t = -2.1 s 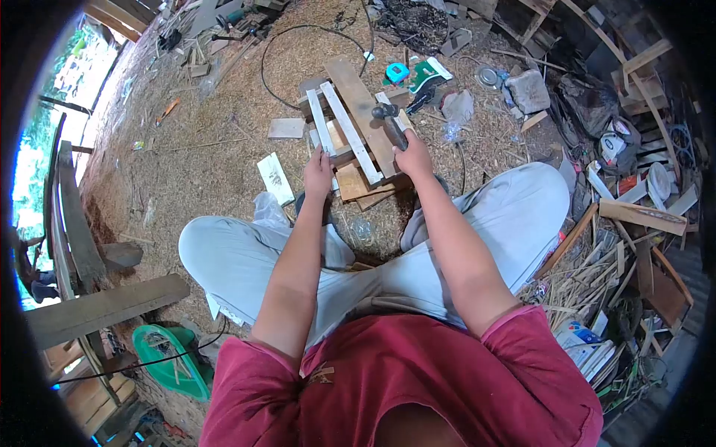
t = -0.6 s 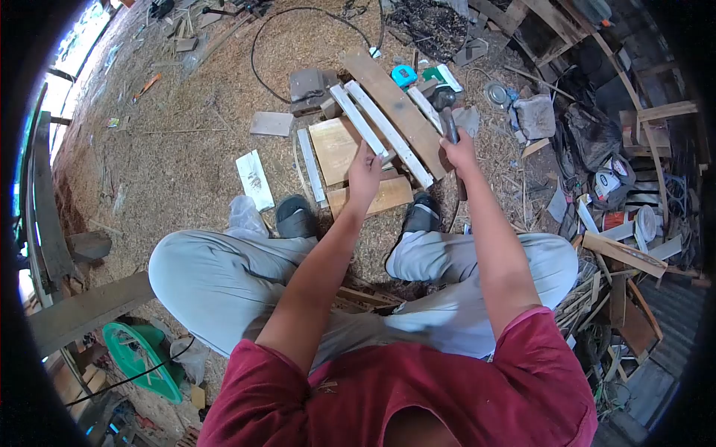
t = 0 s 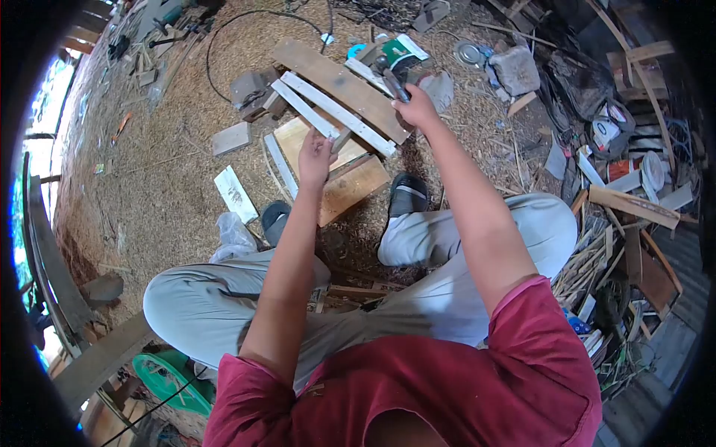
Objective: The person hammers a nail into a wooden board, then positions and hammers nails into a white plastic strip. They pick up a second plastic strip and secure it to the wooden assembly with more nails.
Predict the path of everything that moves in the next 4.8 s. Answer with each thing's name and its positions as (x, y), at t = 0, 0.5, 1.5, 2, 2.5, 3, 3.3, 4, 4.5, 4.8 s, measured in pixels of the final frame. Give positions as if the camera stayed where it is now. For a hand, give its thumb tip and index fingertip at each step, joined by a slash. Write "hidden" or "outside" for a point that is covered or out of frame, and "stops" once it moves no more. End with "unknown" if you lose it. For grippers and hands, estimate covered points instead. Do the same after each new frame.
ball-peen hammer: (398, 89) (392, 85) (452, 99) (423, 81) (371, 94) (377, 96) stops
short white strip: (305, 108) (309, 112) (308, 113) (307, 109) (296, 134) (298, 118) (300, 122) (296, 118) (300, 122) (301, 122)
left hand: (330, 140)/(317, 126) (339, 140)/(311, 124) (339, 138)/(335, 135) (324, 144)/(331, 121) (332, 147)/(334, 131) (332, 147)/(343, 132) (335, 150)/(345, 134) (331, 151)/(340, 137) (337, 153)/(342, 135) (340, 152)/(340, 133)
right hand: (393, 101)/(403, 85) (395, 99)/(401, 82) (455, 111)/(463, 115) (419, 87)/(422, 92) (368, 100)/(373, 105) (372, 104)/(378, 110) stops

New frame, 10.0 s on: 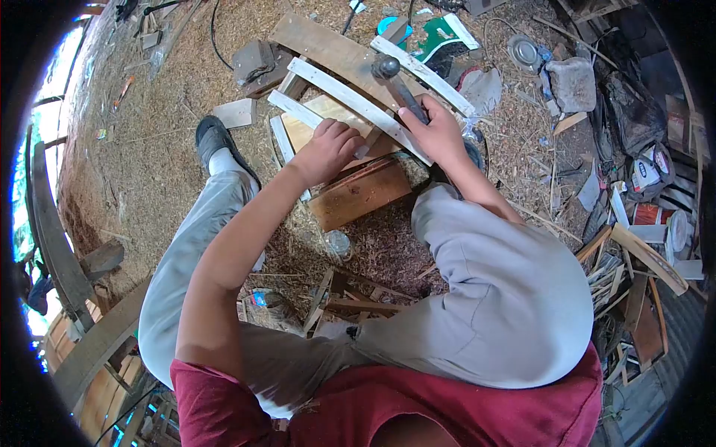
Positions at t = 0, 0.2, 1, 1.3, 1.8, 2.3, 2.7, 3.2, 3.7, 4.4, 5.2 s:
left hand: (349, 156)/(360, 140) (348, 156)/(359, 141) (351, 157)/(360, 140) (351, 148)/(359, 139) (352, 153)/(359, 141) (353, 157)/(362, 140) (366, 155)/(366, 136) (366, 151)/(365, 135) (345, 151)/(362, 133) (337, 147)/(350, 135) (338, 141)/(339, 139)

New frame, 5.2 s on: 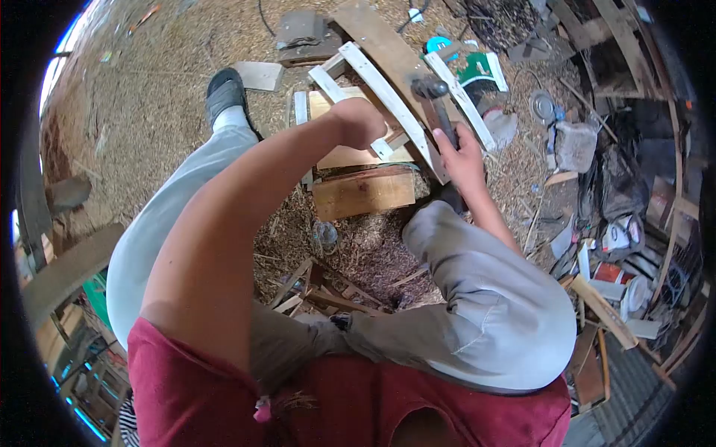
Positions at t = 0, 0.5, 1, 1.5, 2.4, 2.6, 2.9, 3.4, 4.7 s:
ball-peen hammer: (444, 124) (446, 159) (432, 169) (444, 173) (428, 183) (445, 176) (430, 181) (428, 187) (554, 237)
left hand: (364, 136)/(364, 134) (365, 135)/(364, 135) (363, 133)/(362, 134) (363, 135)/(363, 135) (365, 137)/(362, 134) (367, 137)/(364, 137) (366, 137)/(364, 137) (367, 137)/(366, 138) (370, 168)/(391, 150)
right hand: (437, 130)/(441, 141) (448, 168)/(446, 181) (438, 175)/(435, 191) (441, 183)/(445, 174) (432, 195)/(439, 183) (441, 190)/(443, 174) (430, 196)/(436, 183) (430, 198)/(438, 187) (558, 225)/(541, 249)

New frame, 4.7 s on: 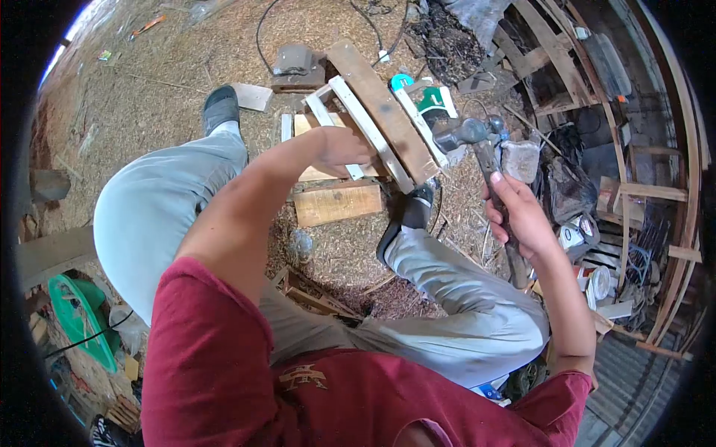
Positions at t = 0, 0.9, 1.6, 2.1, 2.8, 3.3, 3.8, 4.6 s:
ball-peen hammer: (493, 184) (416, 210) (385, 221) (378, 209) (372, 222) (370, 197) stops
right hand: (494, 173)/(487, 197) (417, 187)/(407, 209) (387, 202)/(385, 213) (381, 189)/(380, 197) (374, 195)/(369, 195) (372, 173)/(366, 173) stops

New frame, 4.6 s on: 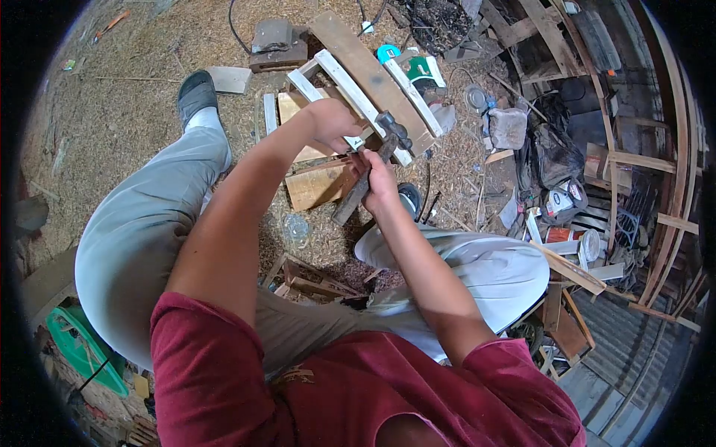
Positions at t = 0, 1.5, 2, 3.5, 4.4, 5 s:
ball-peen hammer: (368, 171) (402, 159) (405, 158) (408, 168) (427, 161) (420, 150)
short white strip: (321, 106) (321, 106) (324, 105) (322, 108) (343, 84) (345, 95)
left hand: (339, 148)/(343, 133) (343, 135)/(343, 129) (343, 131)/(341, 130) (345, 129)/(345, 127) (364, 106)/(374, 88) (366, 107)/(379, 102)
right hand: (366, 150)/(365, 146) (393, 146)/(391, 154) (394, 144)/(394, 154) (401, 155)/(395, 161) (418, 153)/(417, 158) (416, 142)/(417, 144)

